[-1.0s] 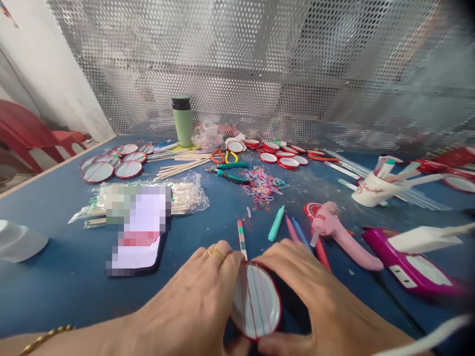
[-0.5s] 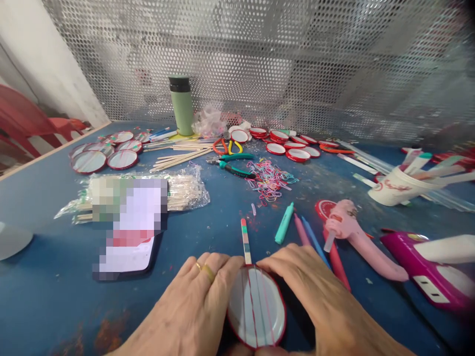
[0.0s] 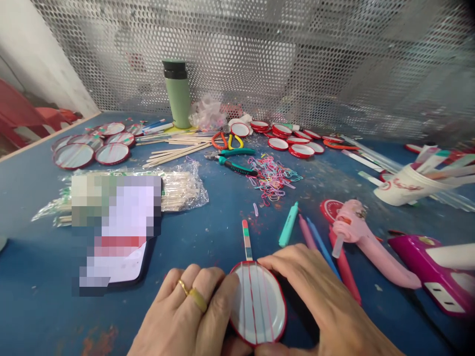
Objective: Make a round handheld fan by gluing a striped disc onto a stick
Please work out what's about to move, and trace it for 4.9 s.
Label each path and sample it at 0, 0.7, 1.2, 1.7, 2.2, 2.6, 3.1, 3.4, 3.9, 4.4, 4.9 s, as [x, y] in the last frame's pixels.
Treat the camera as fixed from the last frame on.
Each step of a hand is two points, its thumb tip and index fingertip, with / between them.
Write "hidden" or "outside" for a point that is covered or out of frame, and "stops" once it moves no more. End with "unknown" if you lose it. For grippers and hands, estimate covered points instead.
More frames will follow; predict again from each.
right hand: [256, 332]/[255, 268] [257, 319]/[255, 268] [257, 317]/[253, 266] [254, 322]/[254, 270] [253, 323]/[256, 267] [253, 320]/[258, 268] [253, 316]/[256, 267] [252, 319]/[257, 268] [253, 322]/[258, 270] [252, 314]/[256, 269] [253, 324]/[257, 271]

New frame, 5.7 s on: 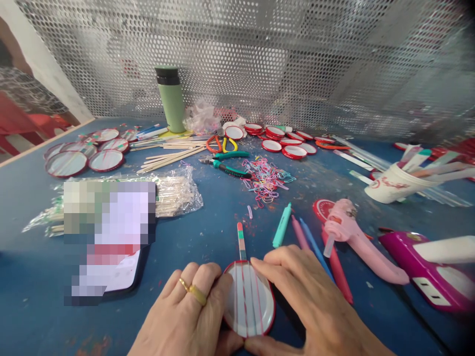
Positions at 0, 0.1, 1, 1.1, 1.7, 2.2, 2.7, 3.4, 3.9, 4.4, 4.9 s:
left hand: [230, 316]/[235, 276] [230, 318]/[236, 277] [233, 321]/[230, 279] [234, 321]/[229, 277] [236, 326]/[229, 280] [237, 323]/[228, 277] [231, 319]/[229, 278] [230, 314]/[230, 278] [231, 316]/[231, 277] [231, 323]/[227, 281] [229, 318]/[231, 267]
right hand: [248, 322]/[251, 269] [246, 324]/[250, 268] [245, 336]/[252, 268] [246, 338]/[250, 267] [249, 332]/[251, 268] [251, 326]/[250, 266] [247, 333]/[249, 266] stops

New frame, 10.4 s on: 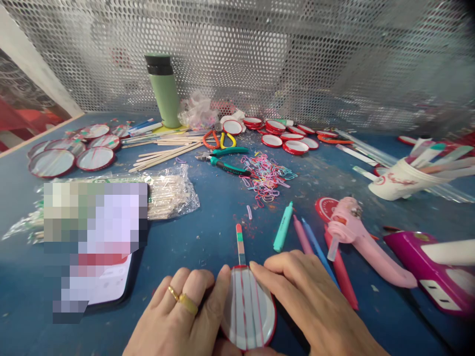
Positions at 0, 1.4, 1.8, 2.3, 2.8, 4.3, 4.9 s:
left hand: [229, 333]/[230, 271] [227, 332]/[230, 272] [229, 336]/[230, 272] [228, 332]/[228, 271] [227, 332]/[231, 272] [223, 308]/[231, 266] [226, 323]/[231, 270]
right hand: [247, 347]/[247, 269] [246, 346]/[248, 272] [246, 349]/[247, 272] [246, 350]/[248, 270] [245, 352]/[248, 273] [251, 324]/[248, 267] [247, 335]/[249, 272]

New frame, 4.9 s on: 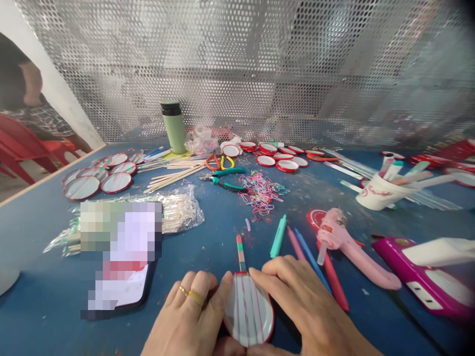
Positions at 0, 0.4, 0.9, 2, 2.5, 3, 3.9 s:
round red-rimmed striped disc fan with stick handle: [248, 310] [248, 310] [247, 309] [247, 308] [253, 297] [249, 300] [240, 321]
left hand: [230, 330]/[233, 277] [229, 326]/[232, 276] [231, 329]/[231, 276] [245, 336]/[232, 263] [267, 338]/[242, 257] [264, 340]/[241, 259] [250, 350]/[238, 266]

